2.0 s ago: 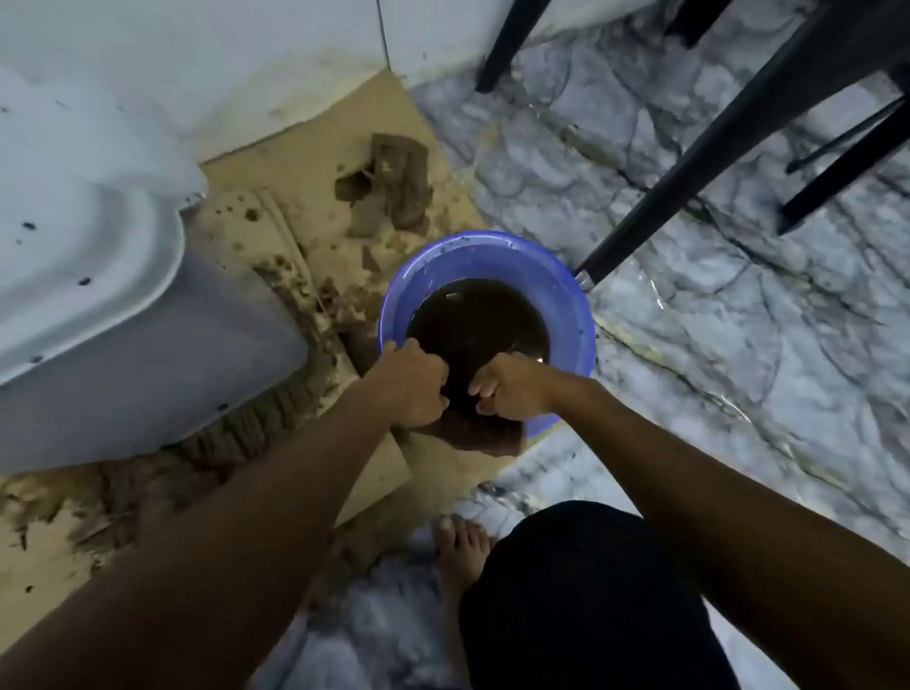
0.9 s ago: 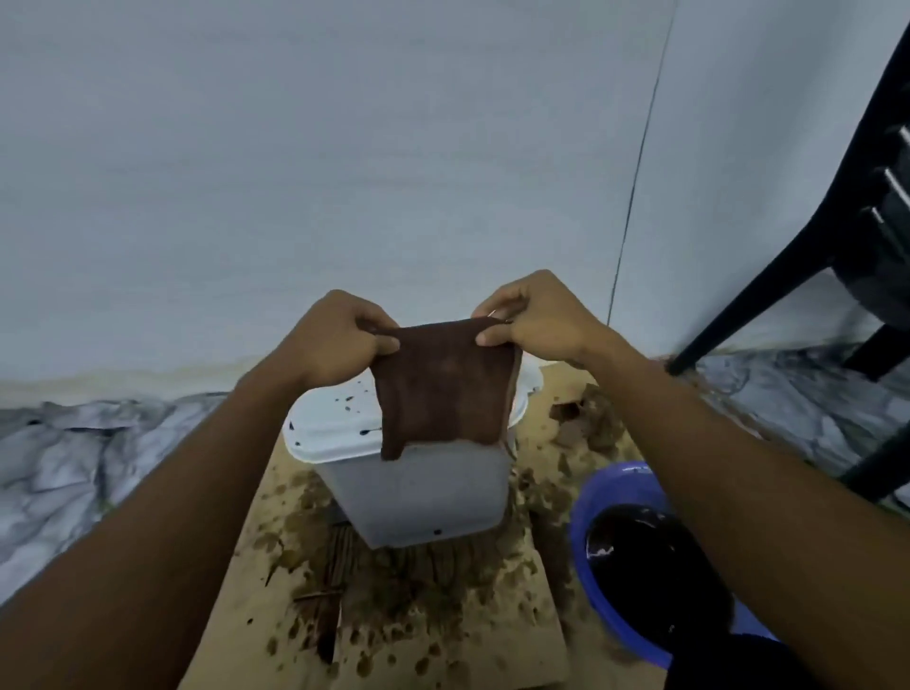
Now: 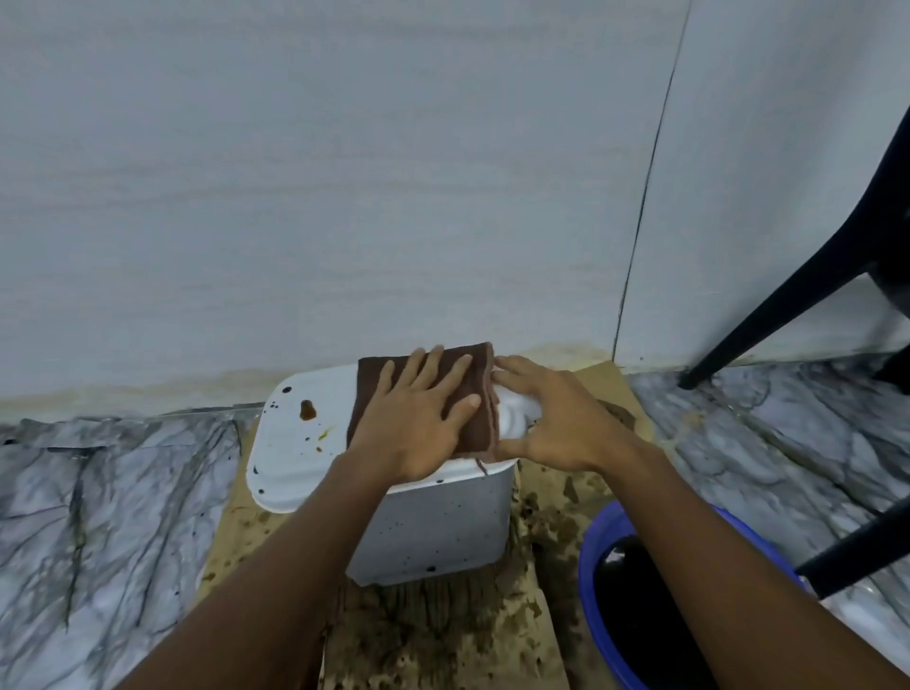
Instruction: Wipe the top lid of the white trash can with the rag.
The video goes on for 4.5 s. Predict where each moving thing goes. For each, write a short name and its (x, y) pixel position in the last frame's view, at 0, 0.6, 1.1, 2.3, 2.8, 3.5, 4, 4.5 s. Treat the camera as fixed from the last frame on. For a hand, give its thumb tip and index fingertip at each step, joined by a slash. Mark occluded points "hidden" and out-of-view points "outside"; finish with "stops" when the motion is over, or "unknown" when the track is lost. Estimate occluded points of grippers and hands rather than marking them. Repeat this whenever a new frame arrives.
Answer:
brown rag: (424, 398) (412, 420) (435, 397) (369, 388) (324, 395) (378, 429) (365, 431) (382, 430)
left hand: (470, 394)/(466, 350) (458, 409)/(454, 364) (482, 384)/(470, 344) (418, 370)/(397, 338) (353, 386)/(334, 352) (436, 432)/(428, 375) (426, 444)/(414, 382) (438, 442)/(430, 386)
right hand: (477, 451)/(480, 357) (477, 453)/(486, 361) (476, 457)/(487, 360) (475, 454)/(484, 363) (477, 454)/(483, 366) (494, 478)/(489, 366) (495, 475)/(490, 366) (496, 470)/(490, 367)

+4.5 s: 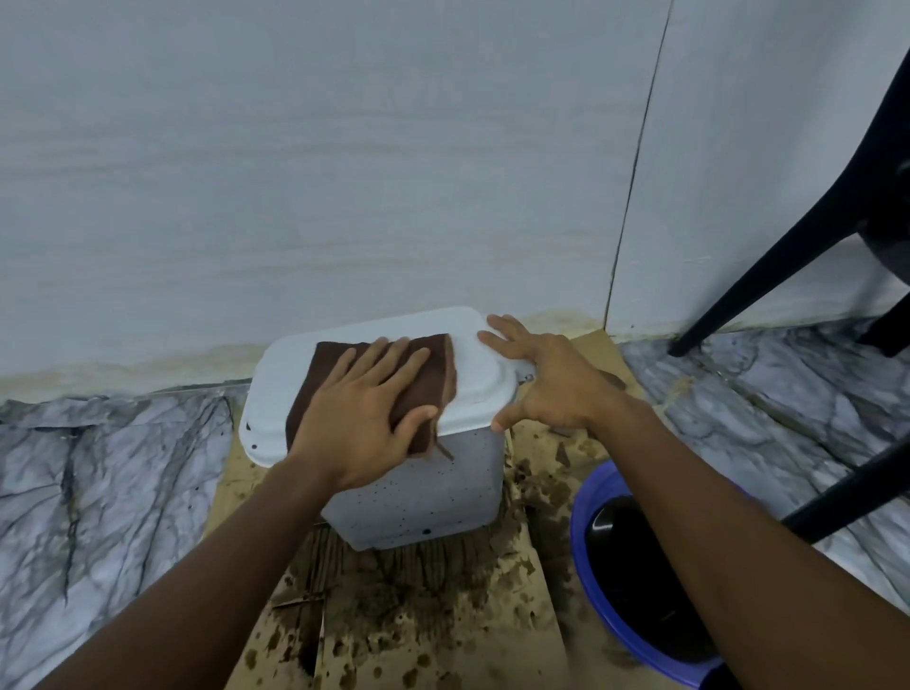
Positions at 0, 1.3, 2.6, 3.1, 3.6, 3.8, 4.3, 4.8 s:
brown rag: (374, 390) (426, 382) (318, 405) (355, 395) (395, 385) (341, 404) (350, 401) (419, 386)
left hand: (431, 401)/(421, 347) (489, 389)/(455, 343) (364, 414)/(366, 362) (404, 405)/(404, 352) (457, 400)/(445, 333) (399, 435)/(389, 362) (406, 433)/(395, 358) (485, 409)/(462, 336)
right hand: (489, 428)/(481, 328) (480, 414)/(485, 324) (490, 431)/(482, 329) (492, 431)/(482, 331) (490, 429)/(482, 331) (494, 428)/(482, 333) (500, 416)/(482, 331) (502, 394)/(482, 331)

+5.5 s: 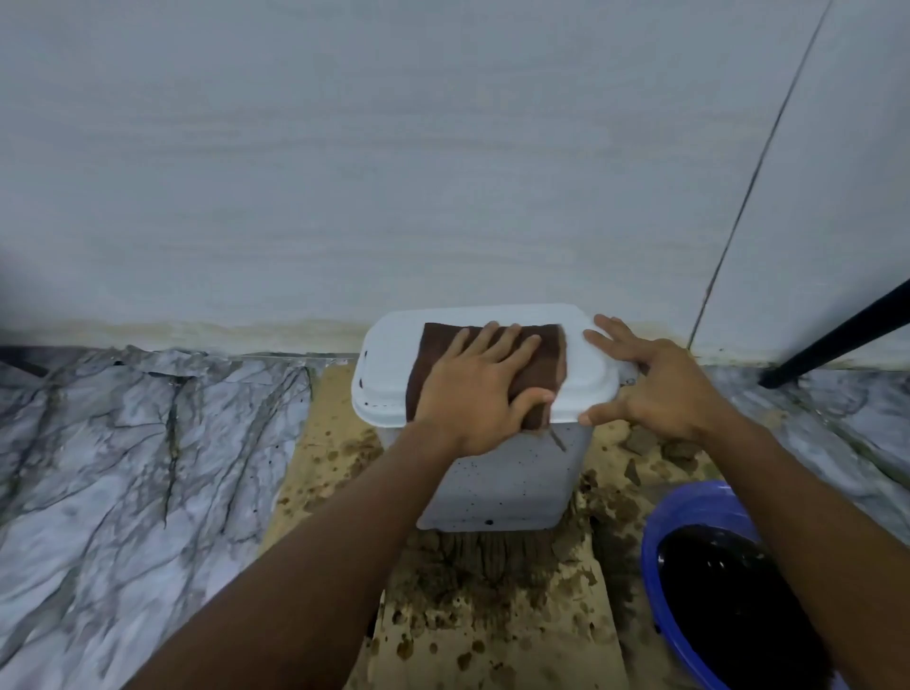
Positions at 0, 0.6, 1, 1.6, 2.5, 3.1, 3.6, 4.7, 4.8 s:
brown rag: (488, 370) (440, 361) (443, 330) (448, 354) (450, 434) (433, 430) (465, 364) (454, 378) (474, 392)
white pedal trash can: (486, 415) (480, 412) (478, 407) (496, 415) (499, 427) stops
left hand: (543, 383)/(531, 331) (499, 374)/(488, 316) (470, 320)/(452, 305) (477, 344)/(433, 342) (491, 468)/(483, 393) (458, 459)/(448, 379) (499, 361)/(470, 307) (492, 371)/(428, 324) (512, 401)/(464, 332)
right hand: (579, 421)/(583, 328) (529, 422)/(568, 316) (517, 438)/(515, 349) (571, 383)/(558, 312) (547, 363)/(532, 341) (534, 371)/(531, 342) (526, 377)/(573, 335) (512, 362)/(514, 316) (523, 362)/(519, 324)

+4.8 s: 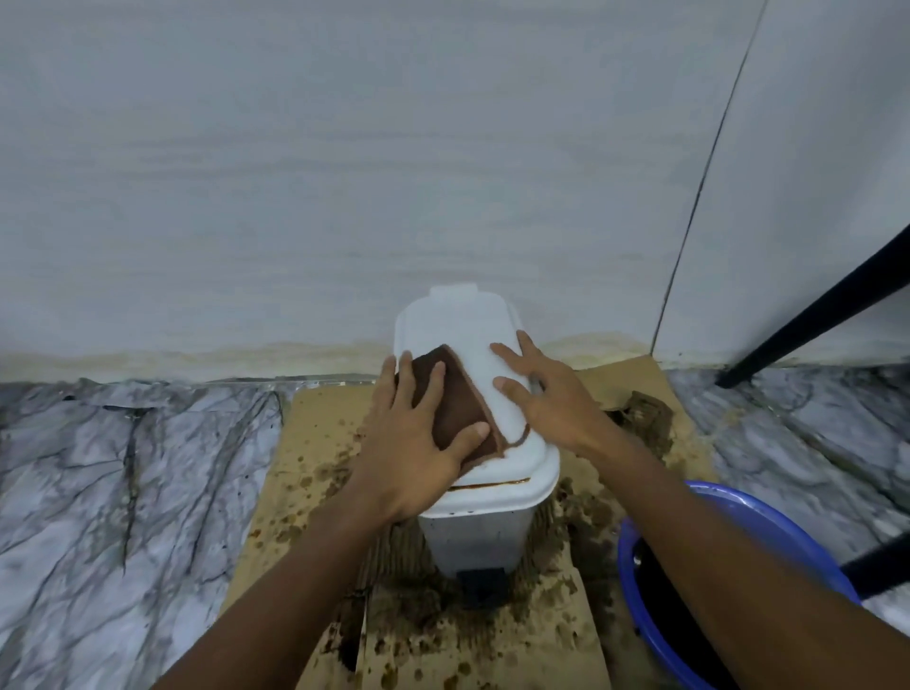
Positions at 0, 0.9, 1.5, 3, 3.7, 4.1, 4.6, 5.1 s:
brown rag: (448, 410) (442, 447) (437, 446) (445, 444) (433, 460) (456, 441) (445, 454) (445, 460)
left hand: (485, 417)/(435, 351) (475, 477)/(459, 394) (472, 476)/(446, 388) (488, 478)/(472, 398) (462, 504)/(457, 415) (512, 466)/(476, 380) (485, 479)/(484, 413) (482, 493)/(498, 433)
right hand: (494, 378)/(489, 341) (503, 405)/(488, 376) (507, 400)/(488, 376) (520, 396)/(499, 367) stops

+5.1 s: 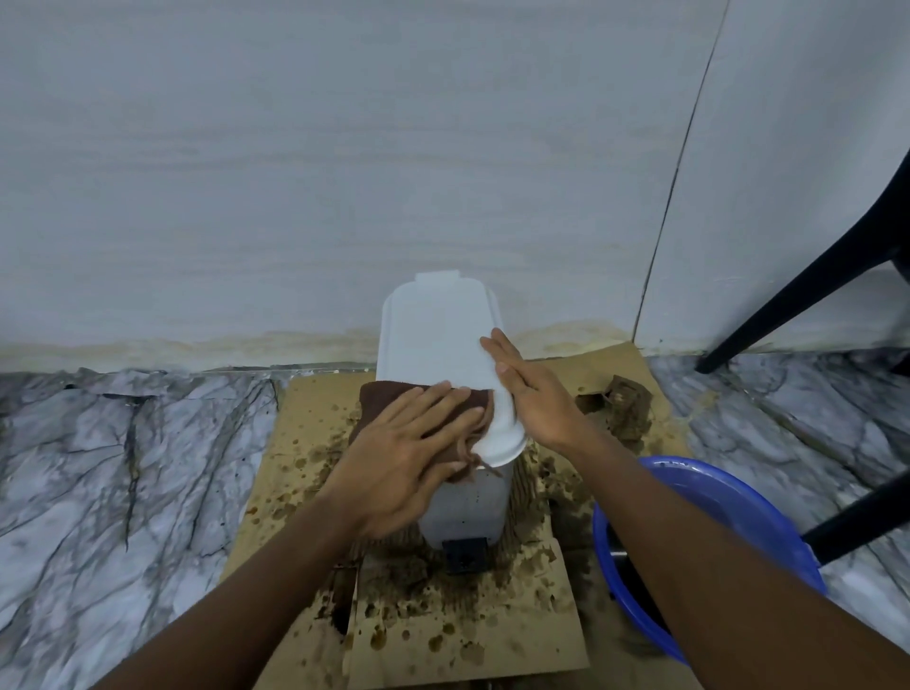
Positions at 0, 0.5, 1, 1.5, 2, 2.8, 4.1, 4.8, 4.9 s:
brown rag: (424, 424) (421, 434) (425, 389) (412, 360) (403, 364) (433, 405) (357, 328) (364, 356) (379, 358)
white pedal trash can: (449, 415) (451, 417) (451, 417) (451, 414) (445, 407) (433, 412) (426, 407) (439, 400) (436, 399)
left hand: (457, 453)/(472, 400) (463, 460)/(473, 404) (449, 375)/(432, 335) (449, 352)/(402, 312) (438, 345)/(366, 322) (506, 422)/(476, 356) (397, 312)/(367, 286) (427, 346)/(403, 313) (451, 358)/(432, 313)
right hand: (499, 366)/(481, 343) (499, 366)/(481, 342) (488, 369)/(479, 339) (461, 369)/(486, 326) (466, 367)/(470, 325) (490, 363)/(476, 344) (448, 384)/(501, 340) (500, 337)/(508, 308) (504, 337)/(506, 313)

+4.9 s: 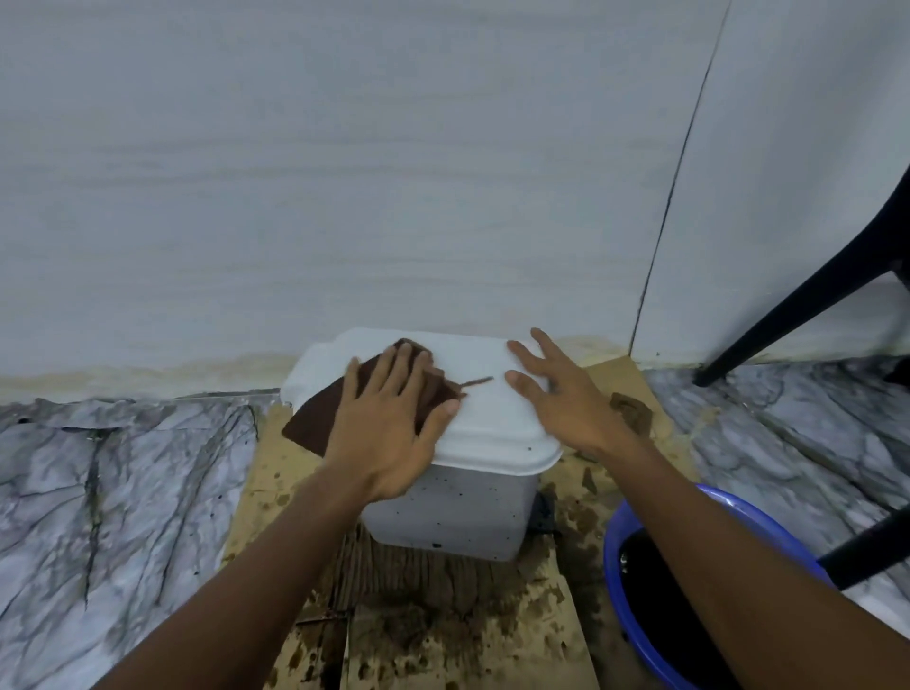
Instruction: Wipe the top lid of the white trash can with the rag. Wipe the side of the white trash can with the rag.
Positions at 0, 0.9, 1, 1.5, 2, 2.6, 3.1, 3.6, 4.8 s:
brown rag: (370, 398) (396, 404) (443, 411) (383, 410) (351, 404) (420, 408) (430, 400) (388, 414) (406, 363)
white pedal trash can: (434, 438) (439, 441) (441, 442) (438, 440) (436, 443) (434, 445) (433, 443) (438, 444) (447, 390)
left hand: (452, 397)/(428, 343) (479, 432)/(445, 351) (531, 449)/(499, 359) (464, 459)/(437, 365) (408, 452)/(403, 358) (488, 424)/(467, 358) (502, 396)/(482, 346) (456, 413)/(440, 362) (445, 363)/(416, 326)
right hand: (507, 368)/(507, 340) (525, 363)/(507, 346) (529, 363)/(510, 345) (528, 362)/(508, 346) (527, 361)/(508, 344) (527, 363)/(505, 348) (527, 363)/(507, 345) (528, 363)/(506, 346) (486, 318)/(494, 286)

